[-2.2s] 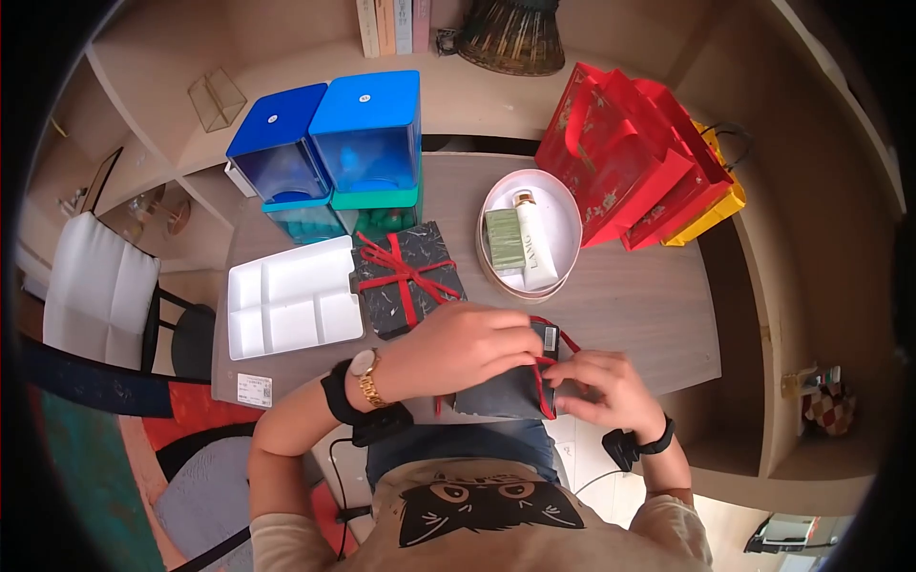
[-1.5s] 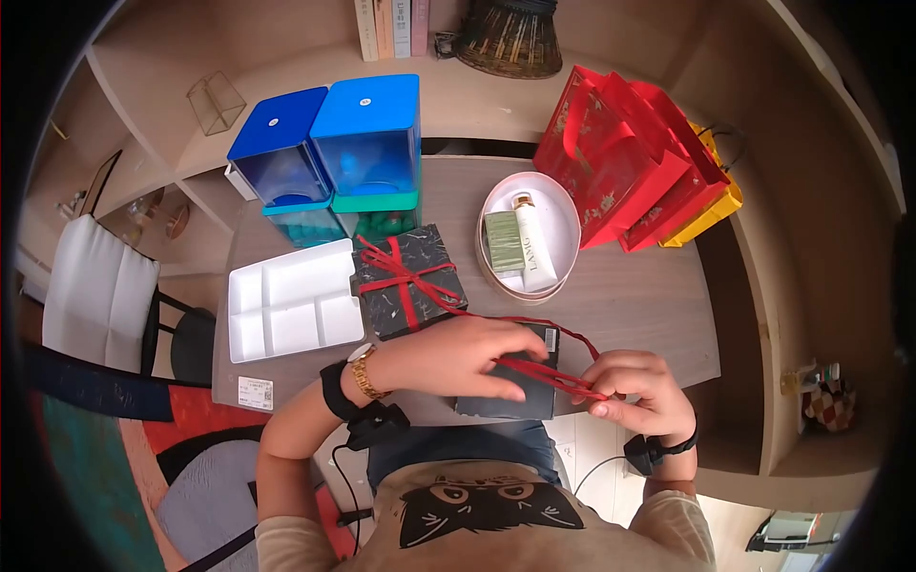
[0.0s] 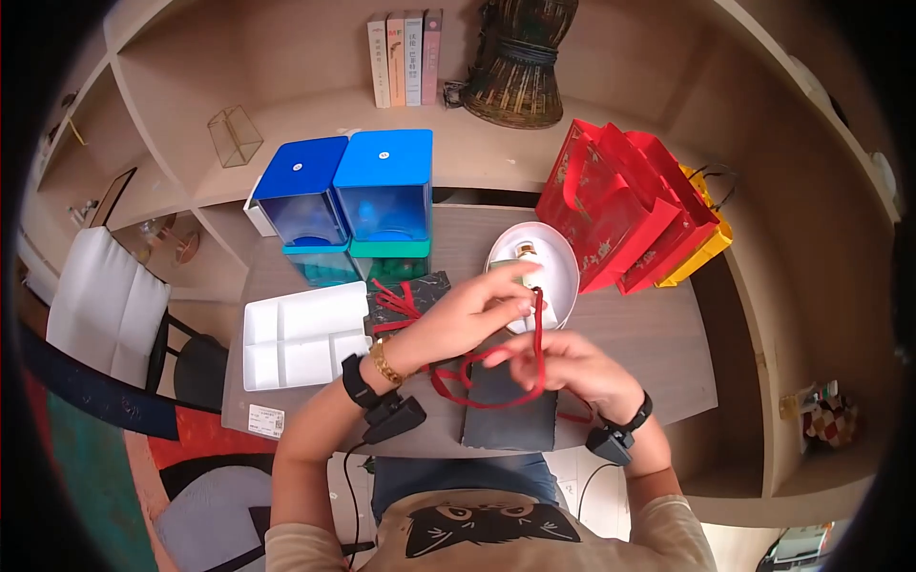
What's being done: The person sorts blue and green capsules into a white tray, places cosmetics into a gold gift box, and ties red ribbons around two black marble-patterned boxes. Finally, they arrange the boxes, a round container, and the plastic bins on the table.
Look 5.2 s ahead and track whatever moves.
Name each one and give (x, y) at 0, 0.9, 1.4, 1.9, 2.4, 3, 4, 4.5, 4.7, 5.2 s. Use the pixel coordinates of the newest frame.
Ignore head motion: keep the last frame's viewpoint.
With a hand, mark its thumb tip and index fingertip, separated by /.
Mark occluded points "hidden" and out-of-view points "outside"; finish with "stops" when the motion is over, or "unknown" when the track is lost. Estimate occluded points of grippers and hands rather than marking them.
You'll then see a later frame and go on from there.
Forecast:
red ribbon: (534, 360) (567, 398) (490, 387) (484, 390) (465, 401) (559, 387) (569, 345) (507, 383) (503, 387) (492, 390)
left hand: (529, 304)/(539, 277) (248, 330)/(264, 335) (193, 334)/(205, 325) (452, 438)/(446, 389) (495, 463)/(489, 389) (482, 455)/(480, 391) (567, 376)/(589, 364) (515, 356)/(528, 366) (509, 380)/(526, 376) (492, 393)/(506, 397)
right hand: (531, 371)/(492, 355) (696, 323)/(685, 320) (727, 344)/(718, 339) (598, 407)/(588, 417) (537, 441)/(551, 399) (599, 390)/(606, 387) (498, 401)/(487, 396) (527, 370)/(500, 382) (526, 378)/(506, 379) (523, 391)/(503, 385)

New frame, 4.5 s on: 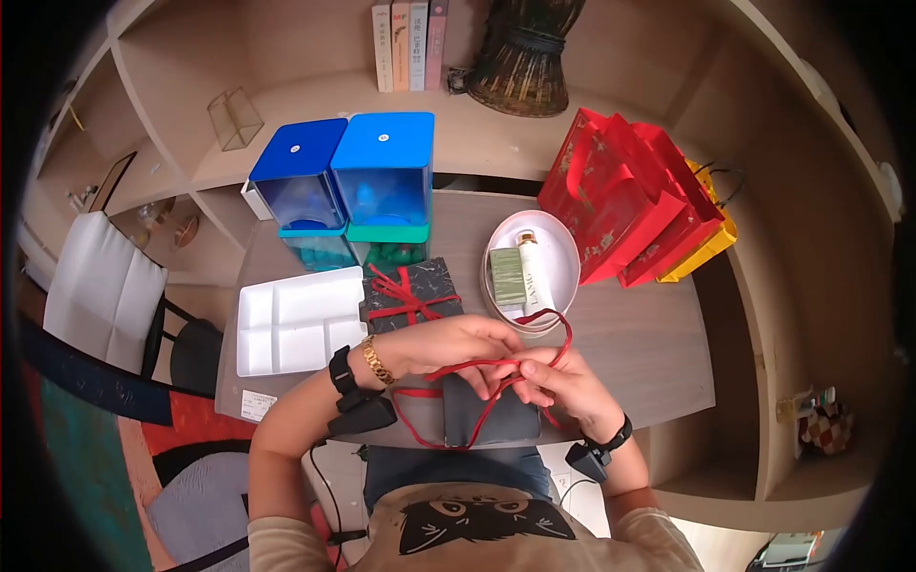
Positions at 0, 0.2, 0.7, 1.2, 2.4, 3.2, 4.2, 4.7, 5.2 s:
black marble-patterned gift box: (490, 409) (490, 409) (490, 409) (490, 409) (490, 409) (490, 409) (529, 412) (503, 426) (513, 404)
red ribbon: (504, 375) (499, 378) (487, 381) (528, 377) (485, 390) (499, 418) (538, 426) (491, 421) (501, 404)
left hand: (513, 347)/(526, 357) (505, 371)/(523, 368) (488, 384)/(502, 389) (391, 314)/(387, 324) (412, 402)/(415, 389) (483, 360)/(487, 351) (467, 375)/(474, 382) (436, 444)/(442, 446) (461, 434)/(451, 431)
right hand: (525, 361)/(496, 373) (523, 370)/(503, 370) (520, 383)/(500, 376) (588, 417)/(574, 415) (535, 419)/(549, 387) (497, 457)/(493, 478) (567, 415)/(551, 413) (558, 414)/(540, 407) (564, 390)/(554, 383)

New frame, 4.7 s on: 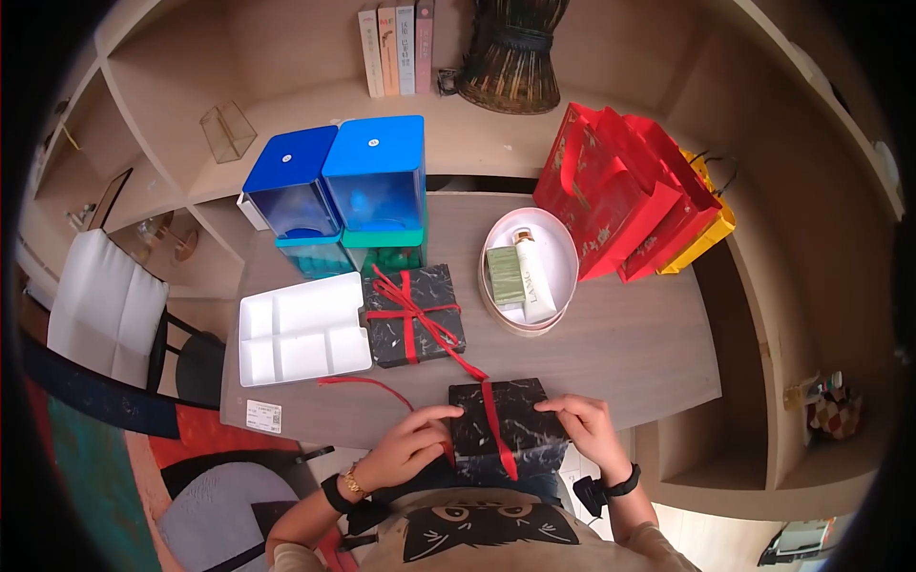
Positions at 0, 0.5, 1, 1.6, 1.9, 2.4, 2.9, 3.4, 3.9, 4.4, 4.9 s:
black marble-patterned gift box: (505, 426) (515, 404) (508, 399) stops
red ribbon: (494, 422) (503, 404) (498, 395) (462, 349) (480, 343) (479, 371) (507, 405) (505, 383) (500, 386) (500, 387) (498, 378)
left hand: (439, 447)/(446, 448) (464, 435)/(454, 433) (486, 403)/(504, 365) (431, 313)/(459, 339) (470, 350)/(438, 283) (493, 372)/(380, 273) (477, 380)/(495, 370) (497, 380)/(516, 364) (464, 371)/(467, 356) (487, 380)/(494, 376) (451, 371)/(448, 356)
right hand: (561, 412)/(542, 406) (566, 387)/(555, 381) (540, 409)/(525, 404) (497, 403)/(483, 380) (475, 413)/(470, 384) (478, 397)/(465, 380) (511, 423)/(502, 424) (528, 398)/(510, 385) (545, 390)/(528, 386) (537, 403)/(519, 396) (556, 402)/(552, 404)

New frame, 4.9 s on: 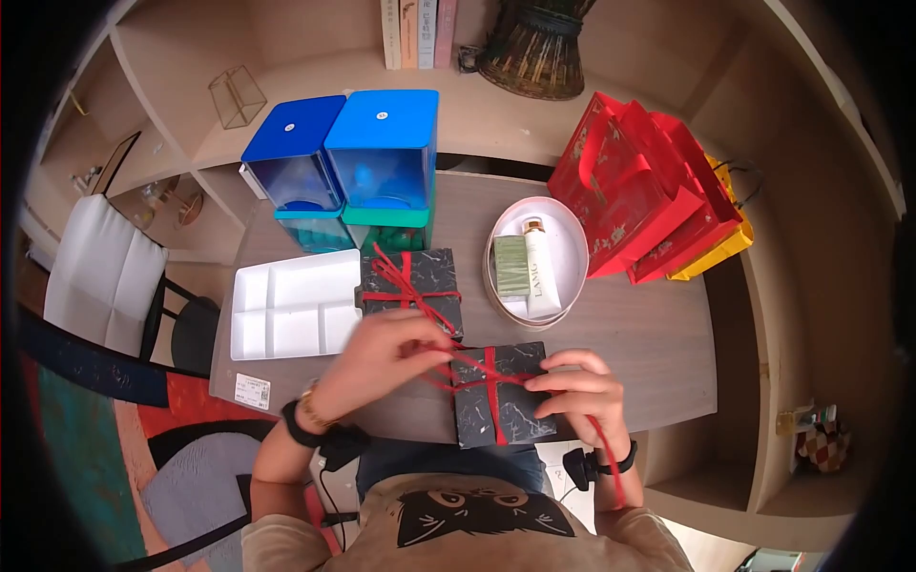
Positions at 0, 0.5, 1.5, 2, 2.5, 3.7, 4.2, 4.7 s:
red ribbon: (494, 378) (490, 397) (489, 385) (488, 390) (499, 388) (504, 388) (507, 390) (503, 403)
left hand: (444, 366)/(443, 350) (327, 391)/(318, 390) (470, 462)/(465, 375) (471, 447)/(473, 383) (479, 444)/(475, 382) (476, 397)/(469, 386) (451, 390)/(449, 390) (469, 382)/(462, 372)
right hand: (552, 408)/(547, 411) (581, 385)/(568, 385) (493, 457)/(514, 443) (490, 440)/(507, 438) (505, 419)/(512, 421) (562, 384)/(563, 379) (586, 375)/(589, 363) (554, 441)/(537, 439)

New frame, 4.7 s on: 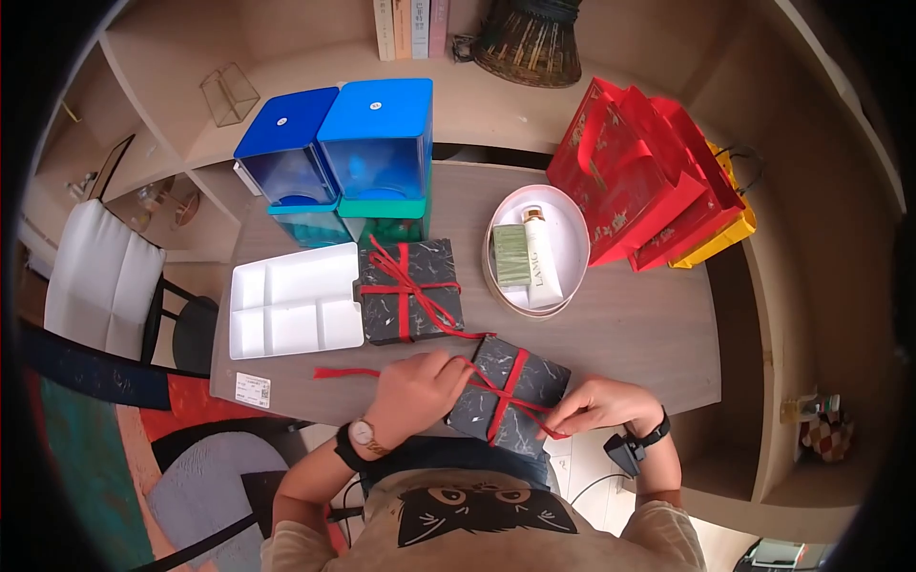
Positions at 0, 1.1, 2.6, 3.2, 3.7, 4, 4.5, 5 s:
black marble-patterned gift box: (508, 396) (524, 398) (524, 398) (512, 401) (398, 290) (409, 283) (522, 341) (674, 329)
red ribbon: (505, 396) (523, 390) (520, 398) (506, 404) (392, 291) (402, 282) (512, 346) (675, 329)
black marble-patterned gift box with red bow: (409, 289) (409, 289) (409, 289) (409, 289) (409, 289) (414, 333) (520, 319) (629, 300)
left hand: (471, 375)/(463, 366) (526, 410)/(501, 396) (473, 393)/(463, 386) (475, 456)/(467, 390) (376, 322)/(361, 282) (378, 316)/(363, 281) (487, 412)/(451, 326) (655, 373)/(626, 302)
right hand: (558, 434)/(541, 432) (530, 397)/(521, 377) (567, 408)/(578, 412) (555, 418)/(569, 362) (437, 307)/(462, 256) (463, 286)/(449, 274) (578, 386)/(576, 333) (711, 355)/(695, 335)

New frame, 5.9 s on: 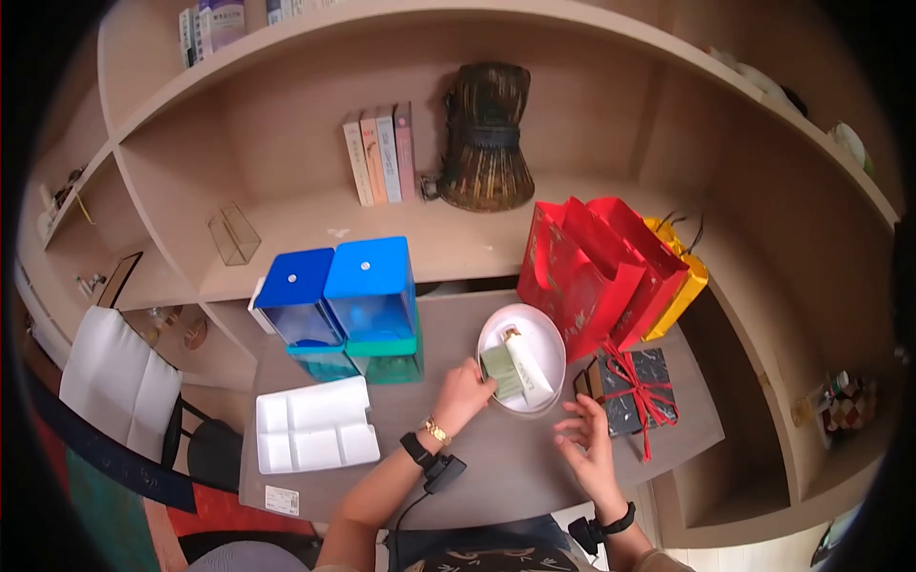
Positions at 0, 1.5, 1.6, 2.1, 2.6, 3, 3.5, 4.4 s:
oval pink container with cosmetics: (521, 359) (448, 439) (454, 440) (472, 451) (482, 441) (481, 445) (487, 448) (484, 440)
oval floral lid: hidden (508, 383) (502, 391) (490, 434) (490, 445) (484, 442) (488, 444) (484, 436)
left hand: (493, 379)/(480, 385) (414, 467)/(414, 480) (421, 468)/(424, 482) (423, 456)/(443, 472) (450, 421)/(437, 397) (446, 411)/(441, 400) (455, 405)/(454, 398) (467, 403)/(465, 394)
right hand: (559, 438)/(580, 397) (553, 414)/(556, 390) (550, 414)/(549, 390) (534, 484)/(515, 474) (523, 467)/(533, 435) (523, 437)/(524, 415) (528, 432)/(523, 415) (521, 421)/(519, 409)

